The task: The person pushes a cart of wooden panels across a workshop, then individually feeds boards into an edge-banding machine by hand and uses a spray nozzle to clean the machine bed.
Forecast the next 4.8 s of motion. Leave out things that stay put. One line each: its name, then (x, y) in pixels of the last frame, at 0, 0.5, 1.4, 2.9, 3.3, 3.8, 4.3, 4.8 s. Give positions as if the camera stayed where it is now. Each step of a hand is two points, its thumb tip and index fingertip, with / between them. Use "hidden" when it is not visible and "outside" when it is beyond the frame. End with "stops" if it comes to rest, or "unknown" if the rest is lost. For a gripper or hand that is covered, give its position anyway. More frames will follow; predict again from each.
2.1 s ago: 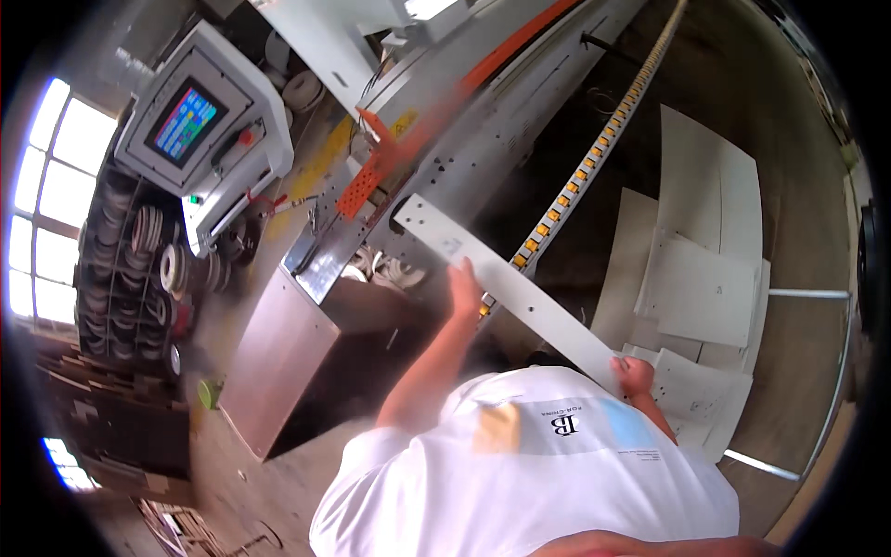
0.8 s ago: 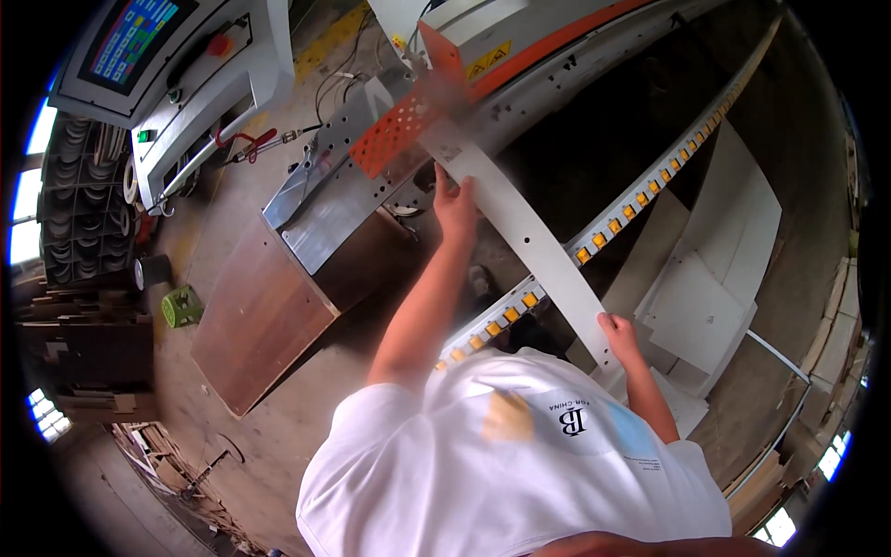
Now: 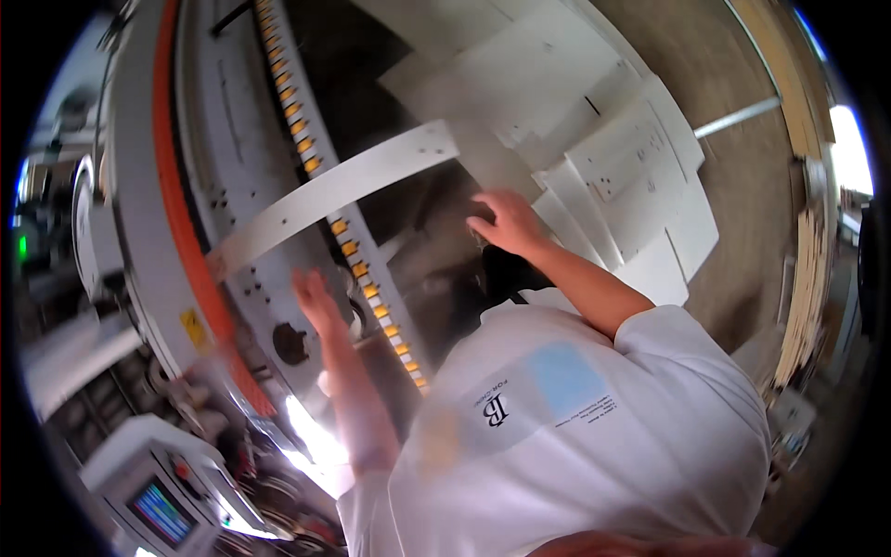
short narrow white board: (626, 164) (625, 165) (366, 254) (271, 319) (238, 249) stops
notched white panel: (536, 70) (536, 70) (536, 70) (536, 70) (536, 70) (536, 70) (527, 80) (512, 69)
left hand: (311, 273)/(297, 269) (366, 285)/(333, 283) (438, 267)/(420, 259) (284, 319)/(272, 329) (267, 288)/(256, 295) (400, 236)/(403, 234) (449, 159)/(449, 163) (446, 117)/(438, 119)
right hand: (473, 218)/(480, 195) (590, 177)/(612, 201) (460, 278)/(450, 223) (319, 291)/(319, 283) (329, 271)/(327, 264) (512, 143)/(502, 155) (546, 142)/(541, 158) (523, 143)/(504, 154)

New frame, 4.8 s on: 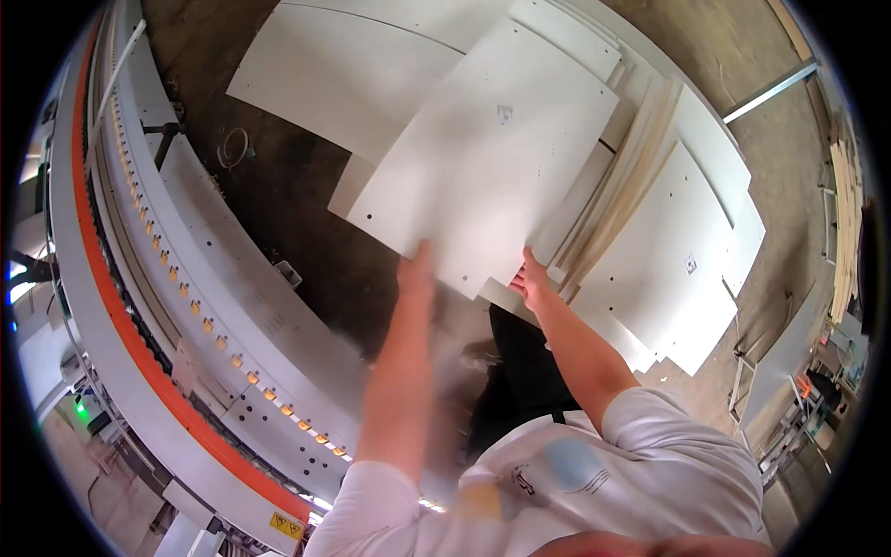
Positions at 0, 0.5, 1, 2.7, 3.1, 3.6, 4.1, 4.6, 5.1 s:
notched white panel: (487, 153) (451, 229) (317, 151) (437, 486) (426, 480) (413, 466) (390, 447) (232, 421) (232, 421)
left hand: (425, 240)/(417, 238) (415, 356)/(406, 346) outside/(309, 542) (498, 525)/(495, 517) (499, 525)/(500, 514) (483, 524)/(482, 517) (453, 512)/(453, 499) (424, 512)/(426, 494) (444, 392)/(437, 379)
right hand: (529, 243)/(509, 254) (548, 246)/(526, 240) (549, 226)/(501, 179) (392, 486)/(394, 470) (378, 477)/(380, 460) (369, 485)/(383, 461) (351, 471)/(357, 449) (447, 428)/(441, 431) (457, 390)/(451, 393)

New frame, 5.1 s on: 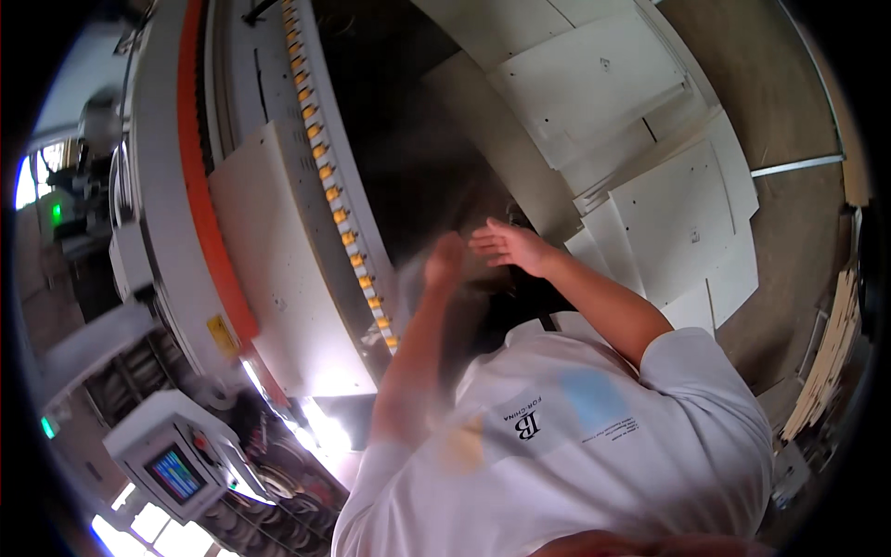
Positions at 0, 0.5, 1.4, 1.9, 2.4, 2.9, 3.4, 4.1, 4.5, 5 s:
notched white panel: (592, 86) (581, 89) (576, 84) (538, 108) (529, 69) (323, 179) (380, 380) (368, 402) (352, 412) (339, 382)
left hand: (461, 247)/(460, 234) (494, 218)/(489, 218) (519, 140)/(511, 144) (486, 209)/(480, 203) (454, 306)/(443, 284) (372, 384)/(354, 349) (441, 427)/(440, 412) (411, 438)/(408, 429) (392, 428)/(395, 416) (376, 404)/(380, 392)
right hand: (496, 215)/(478, 233) (579, 142)/(595, 166) (583, 151)/(592, 171) (595, 161)/(575, 168) (608, 112)/(580, 102) (436, 38)/(465, 57) (303, 356)/(297, 325) (360, 316)/(366, 307) (346, 314)/(353, 304) (329, 299)/(337, 286)

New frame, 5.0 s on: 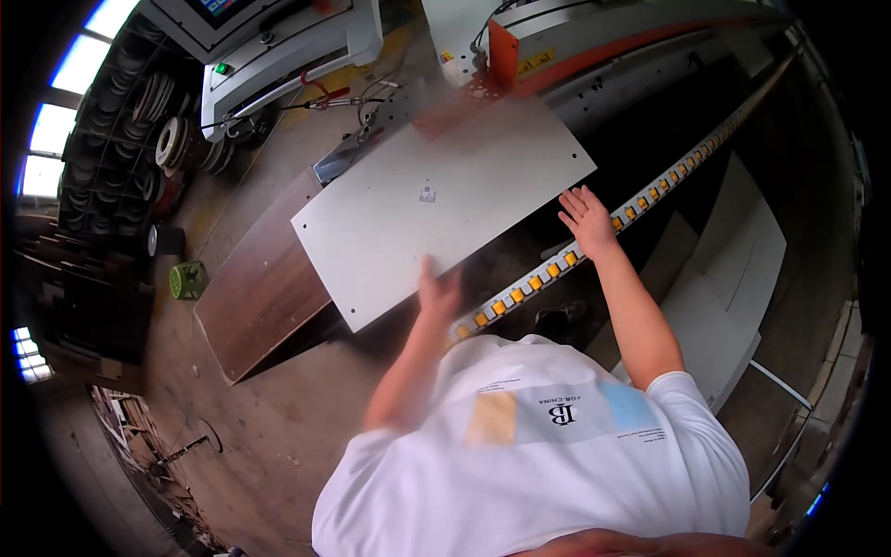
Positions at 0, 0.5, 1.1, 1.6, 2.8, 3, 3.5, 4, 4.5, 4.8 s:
notched white panel: (443, 202) (474, 171) (702, 97) (702, 97) (702, 97) (702, 97) (702, 97) hidden hidden hidden
notched white panel: (701, 349) (701, 349) (701, 349) (684, 334) (690, 287) (689, 276) (680, 257) (588, 304) (534, 298) (476, 276)
left hand: (423, 253)/(434, 252) (464, 216)/(484, 215) (606, 259)/(606, 264) (618, 305)/(612, 309) (673, 250)/(665, 251) (680, 238)/(674, 242) (580, 197)/(577, 186) (395, 345)/(419, 314) (387, 408)/(402, 374) (376, 381)/(383, 363)
right hand: (586, 188)/(573, 188) (610, 267)/(599, 264) (642, 340)/(628, 337) (641, 340)/(627, 337) (669, 360)/(664, 349) (666, 350)/(662, 339) (719, 299)/(721, 276) (667, 220)/(661, 201) (609, 211)/(594, 193) (606, 266)/(585, 249)

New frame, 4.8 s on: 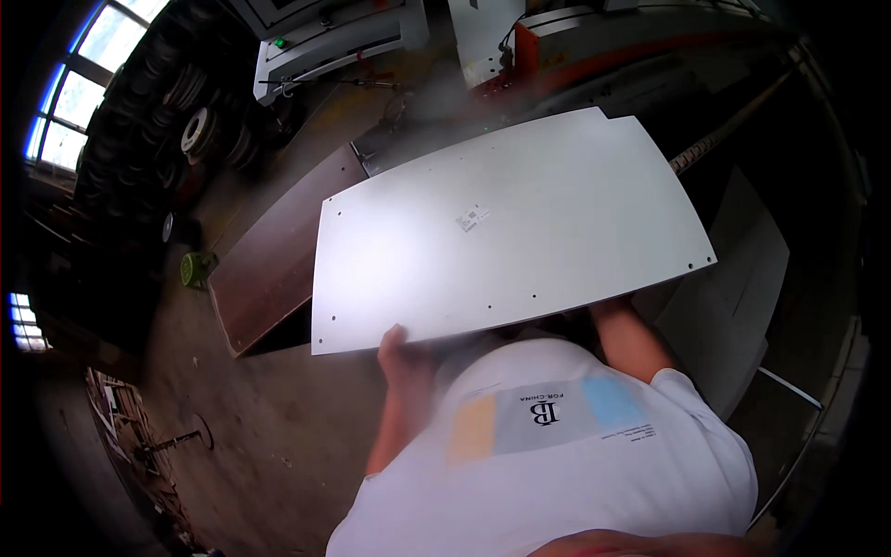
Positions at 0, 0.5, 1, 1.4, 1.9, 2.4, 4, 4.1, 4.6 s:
notched white panel: (501, 230) (440, 222) (435, 218) (444, 202) (478, 185) (685, 98) stops
notched white panel: (729, 359) (729, 359) (729, 359) (729, 359) (729, 359) (729, 359) (718, 309) (720, 308) (713, 259)
left hand: (401, 325)/(409, 310) (380, 310)/(386, 301) (388, 294)/(399, 293) (401, 281)/(413, 280) (454, 248)/(466, 248) (488, 214)/(509, 224) (685, 276)/(677, 273) (683, 270)/(676, 266) (682, 218)/(674, 223)
right hand: (617, 227)/(597, 210) (583, 223)/(556, 215) (550, 216)/(531, 233) (570, 201)/(546, 217) (604, 203)/(590, 201) (616, 289)/(605, 295) (675, 307)/(660, 301) (674, 314)/(662, 310) (680, 336)/(675, 334)

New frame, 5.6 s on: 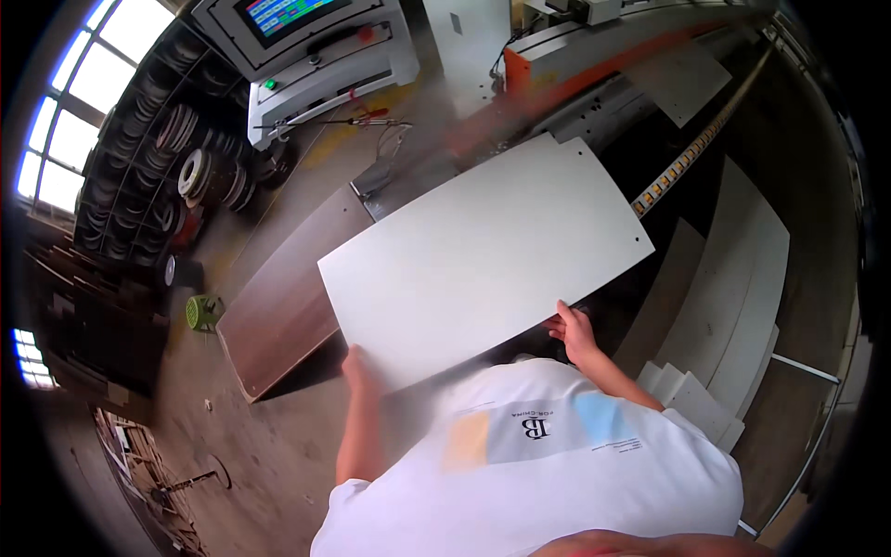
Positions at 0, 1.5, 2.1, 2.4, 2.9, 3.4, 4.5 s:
notched white panel: (480, 258) (483, 203) (505, 160) stops
spray gun with long nozzle: (369, 121) (369, 121) (369, 121) (362, 119) (368, 103) (556, 451) (651, 448)
left hand: (355, 346)/(366, 343) (406, 306)/(413, 316) (377, 179)/(372, 176) (369, 128)/(359, 123) (358, 92)/(370, 81) (536, 439)/(540, 424) (647, 439)/(644, 435)
right hand: (561, 303)/(556, 313) (585, 222)/(574, 226) (583, 292)/(566, 292) (589, 374)/(581, 374) (558, 441)/(552, 438) (590, 476)/(578, 462) (472, 510)/(467, 504)

